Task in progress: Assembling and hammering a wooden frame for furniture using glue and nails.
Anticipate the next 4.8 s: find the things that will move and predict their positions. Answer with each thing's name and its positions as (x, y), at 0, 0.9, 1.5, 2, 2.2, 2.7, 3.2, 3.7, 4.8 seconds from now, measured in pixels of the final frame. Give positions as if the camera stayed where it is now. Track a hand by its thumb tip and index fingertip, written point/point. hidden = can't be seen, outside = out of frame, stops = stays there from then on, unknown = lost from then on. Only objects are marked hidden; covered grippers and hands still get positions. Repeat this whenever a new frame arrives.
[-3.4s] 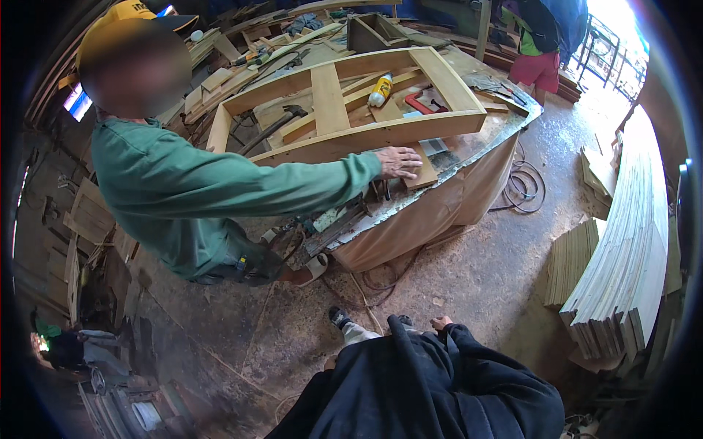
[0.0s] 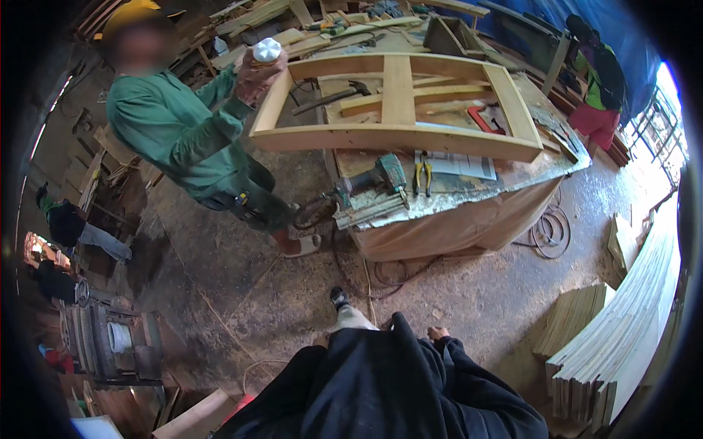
left hand: (328, 335)/(329, 333) (446, 206)/(443, 197) (428, 186)/(424, 170) (430, 188)/(415, 169) (431, 188)/(416, 173) (433, 188)/(417, 178) (438, 184)/(421, 177) (442, 182)/(423, 173) (437, 186)/(418, 172)
right hand: (426, 331)/(426, 332) (474, 294)/(469, 296) (509, 188)/(501, 185) (523, 148)/(518, 136) (524, 154)/(516, 141) (525, 134)/(521, 128) (524, 137)/(520, 131) (520, 137)/(517, 130) (535, 165)/(539, 146)

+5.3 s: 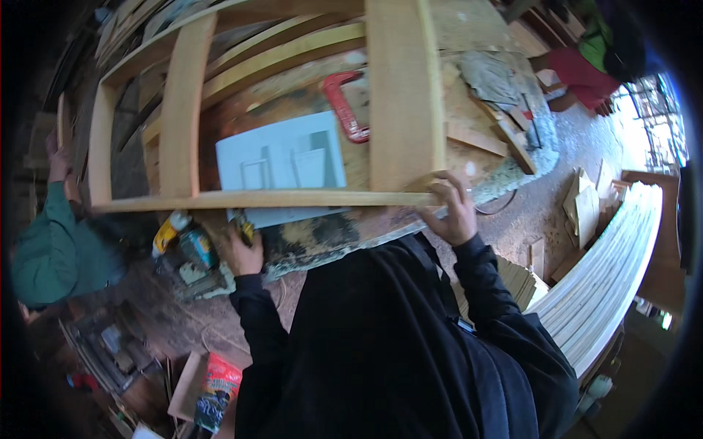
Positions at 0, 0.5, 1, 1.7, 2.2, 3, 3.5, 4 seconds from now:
claw hammer: (138, 119) (138, 119) (138, 119) (138, 119) (138, 119) (138, 119) (138, 119) (148, 106)
small wooden block: (516, 147) (516, 147) (493, 167) (459, 188) (494, 167) (464, 132) (476, 126) (476, 126)
left hand: (253, 233)/(229, 220) (247, 237)/(224, 229) (247, 232)/(224, 228) (252, 233)/(230, 228) (259, 232)/(236, 227) (249, 231)/(227, 226) (237, 242)/(220, 236) (143, 122)/(142, 116)
right hand: (420, 208)/(432, 186) (484, 155)/(495, 136) (505, 186)/(499, 170) (485, 196)/(476, 185) (513, 178)/(495, 175) (487, 154)/(480, 143) (455, 152)/(462, 123) (362, 205)/(364, 182)

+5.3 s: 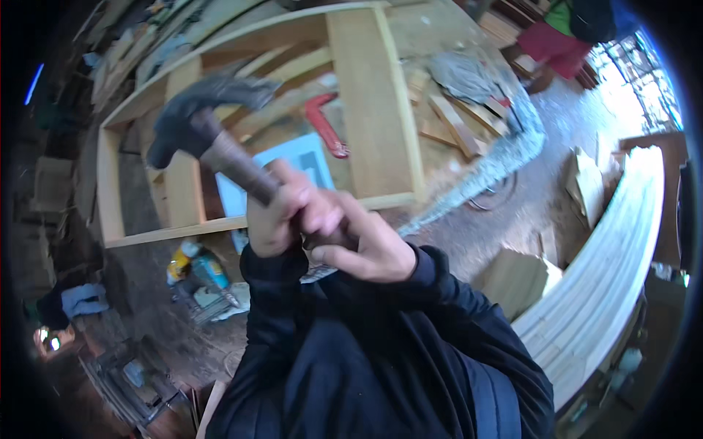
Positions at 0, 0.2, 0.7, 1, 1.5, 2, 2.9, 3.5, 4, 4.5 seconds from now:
claw hammer: (236, 162) (419, 191) (449, 235) (444, 235) (452, 234) (488, 233) (459, 232) (478, 235) (453, 245) (458, 248)
wooden furniture frame: (225, 126) (225, 126) (232, 145) (232, 148) (233, 151) (233, 154) (233, 157) (233, 154) (235, 129) (230, 122)
left hand: (279, 194)/(285, 198) (398, 229)/(386, 205) (383, 165)/(369, 154) (384, 165)/(368, 157) (386, 166)/(372, 156) (389, 145)/(392, 147) (389, 141)/(394, 146) (384, 136)/(395, 144) (358, 145)/(381, 157) (361, 141)/(384, 158)
right hand: (328, 253)/(320, 206) (419, 268)/(422, 240) (443, 293)/(458, 267) (443, 291)/(458, 266) (446, 289)/(460, 265) (450, 301)/(468, 278) (446, 289)/(458, 269) (450, 289)/(457, 280) (437, 293)/(447, 278) (444, 295)/(456, 277)

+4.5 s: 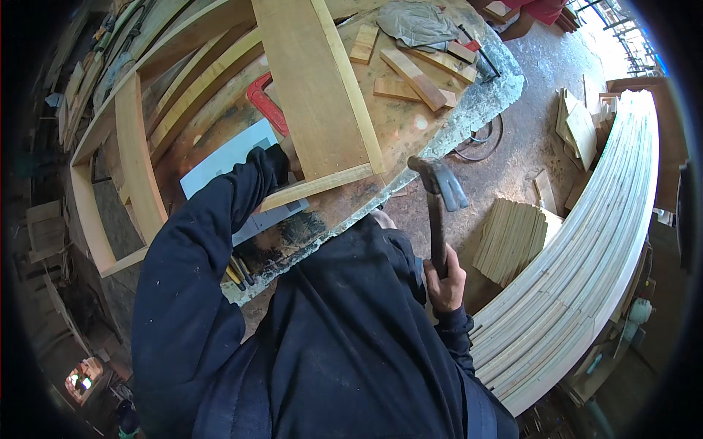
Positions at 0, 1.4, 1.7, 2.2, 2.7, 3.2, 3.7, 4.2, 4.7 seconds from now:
claw hammer: (435, 211) (381, 145) (352, 149) (150, 188) (134, 177) hidden hidden hidden hidden
wooden furniture frame: (181, 126) (206, 154) (207, 156) (165, 149) stops
left hand: (309, 112)/(337, 125) (337, 153)/(337, 144) (346, 150)/(343, 138) (164, 210)/(163, 188) (132, 175)/(131, 177) (133, 207)/(125, 193) (150, 270)/(152, 269) (169, 258)/(169, 257) (182, 261)/(180, 258)
right hand: (428, 264)/(439, 242) (393, 219)/(397, 191) (376, 227)/(380, 205) (214, 254)/(184, 207) (294, 268)/(293, 257) (321, 223)/(324, 211) unknown

